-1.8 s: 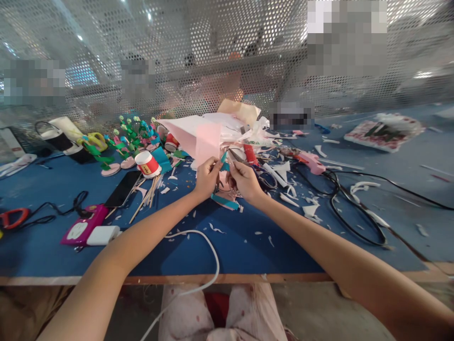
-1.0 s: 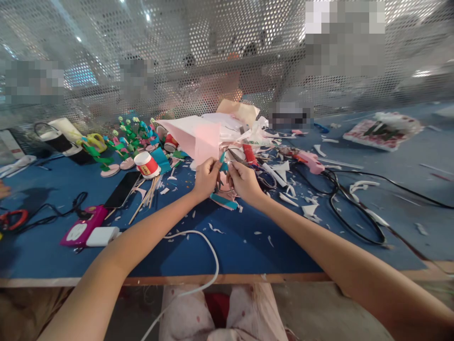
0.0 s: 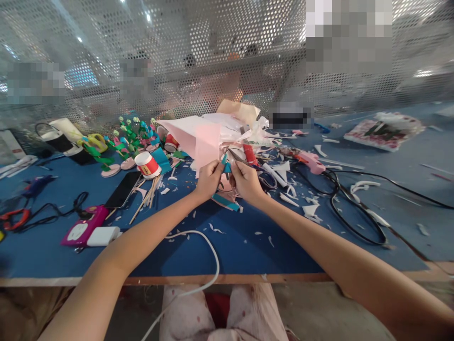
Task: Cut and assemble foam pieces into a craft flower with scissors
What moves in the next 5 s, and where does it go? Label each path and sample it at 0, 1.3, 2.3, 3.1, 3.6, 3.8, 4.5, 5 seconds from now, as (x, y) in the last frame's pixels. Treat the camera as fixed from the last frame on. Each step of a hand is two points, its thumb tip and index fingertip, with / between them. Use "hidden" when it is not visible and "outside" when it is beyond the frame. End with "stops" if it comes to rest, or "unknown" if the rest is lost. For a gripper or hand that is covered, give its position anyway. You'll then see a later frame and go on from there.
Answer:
left hand: (225, 161)/(220, 175) (221, 161)/(221, 175) (230, 164)/(225, 174) (233, 165)/(228, 175) (232, 164)/(227, 175) (232, 163)/(228, 173) (229, 160)/(224, 170) (228, 160)/(224, 167)

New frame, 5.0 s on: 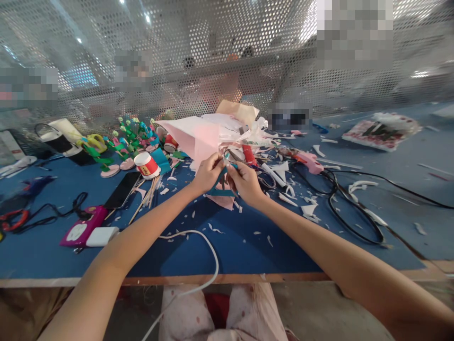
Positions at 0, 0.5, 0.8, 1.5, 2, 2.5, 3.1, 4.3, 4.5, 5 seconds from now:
teal foam strip: (223, 174) (221, 172) (223, 174) (220, 189) (222, 186) (224, 186) (226, 186) (222, 174) (224, 170) (227, 168)
right hand: (226, 164)/(231, 176) (228, 164)/(231, 176) (229, 165)/(231, 177) (229, 165)/(233, 179) (231, 165)/(232, 178) (229, 165)/(233, 179) (229, 166)/(233, 178) (238, 157)/(238, 172) (236, 159)/(236, 175) (232, 161)/(236, 178)

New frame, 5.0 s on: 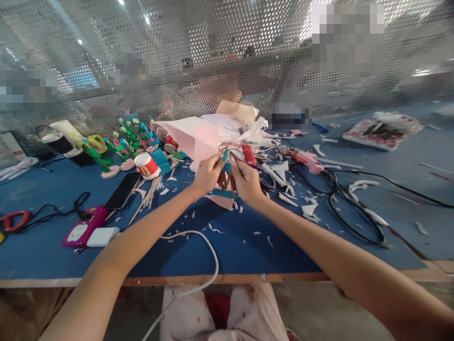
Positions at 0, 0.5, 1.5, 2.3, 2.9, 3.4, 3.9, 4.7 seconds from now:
teal foam strip: (226, 168) (227, 166) (234, 160) (235, 157) (237, 160) (232, 177) (224, 180) (228, 165)
left hand: (227, 158)/(223, 170) (227, 160)/(222, 171) (233, 161)/(226, 161) (225, 165)/(228, 166) (228, 166)/(233, 162) (235, 165)/(231, 168) (237, 164)/(228, 174) (231, 157)/(224, 167)
right hand: (231, 161)/(236, 178) (231, 161)/(235, 179) (248, 151)/(242, 167) (239, 150)/(233, 147) (242, 148)/(238, 157) (232, 157)/(240, 167) (230, 157)/(233, 170) (235, 159)/(234, 175)

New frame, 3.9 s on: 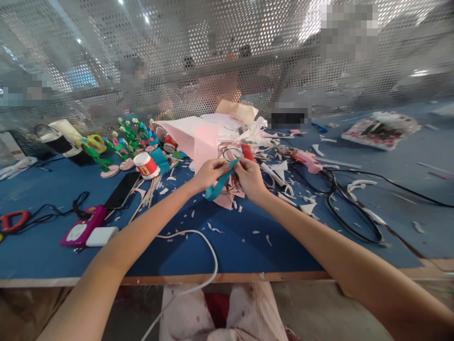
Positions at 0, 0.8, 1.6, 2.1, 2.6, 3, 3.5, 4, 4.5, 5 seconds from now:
teal foam strip: (223, 180) (227, 165) (226, 163) (225, 164) (228, 162) (225, 159) (222, 171) (224, 171) (207, 169) (203, 180)
left hand: (236, 164)/(227, 173) (230, 157)/(223, 167) (225, 157)/(218, 170) (225, 152)/(220, 168) (228, 154)/(221, 168) (227, 152)/(220, 164) (223, 166)/(215, 175) (222, 170)/(215, 179) (214, 164)/(212, 166) (224, 174)/(220, 178)
right hand: (229, 157)/(232, 170) (234, 158)/(233, 174) (230, 160)/(234, 177) (235, 158)/(236, 175) (240, 158)/(236, 173) (226, 177)/(226, 173) (220, 177)/(223, 176) (219, 181)/(222, 181) (219, 181)/(227, 182) (220, 184)/(225, 186)

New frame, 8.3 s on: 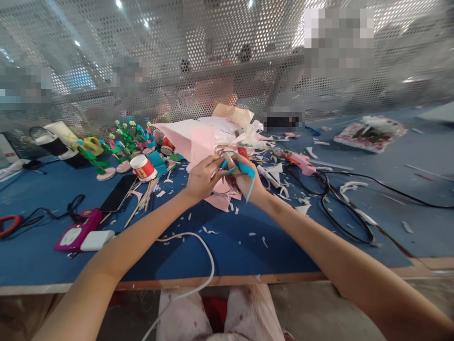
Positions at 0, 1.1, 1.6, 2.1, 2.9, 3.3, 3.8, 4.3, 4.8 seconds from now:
teal foam strip: (243, 169) (242, 165) (249, 168) (238, 169) (243, 174) (243, 170) (244, 168) (240, 168) (252, 173)
left hand: (227, 169)/(228, 160) (224, 165)/(227, 158) (222, 162)/(225, 157) (218, 157)/(218, 170) (217, 157)/(216, 170) (229, 173)/(229, 148) (224, 170)/(229, 148) (223, 176)/(229, 151) (228, 173)/(234, 157)

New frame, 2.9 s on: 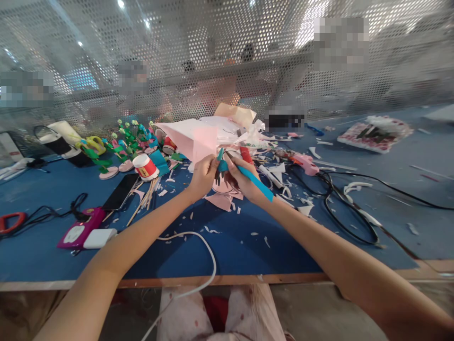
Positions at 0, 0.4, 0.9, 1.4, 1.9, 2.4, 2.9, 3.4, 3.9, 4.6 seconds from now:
left hand: (220, 157)/(218, 170) (231, 172)/(231, 148) (227, 169)/(231, 147) (225, 176)/(231, 151) (230, 172)/(236, 157) (230, 169)/(235, 156) (235, 174)/(235, 159) (232, 176)/(231, 160) (229, 170)/(227, 156) (229, 170)/(231, 157)
right hand: (229, 161)/(228, 174) (230, 159)/(235, 172) (232, 158)/(235, 169) (229, 162)/(232, 172) (235, 157)/(230, 167) (236, 154)/(227, 166) (227, 159)/(231, 173) (231, 162)/(232, 171) (233, 156)/(231, 170) (232, 156)/(232, 167)

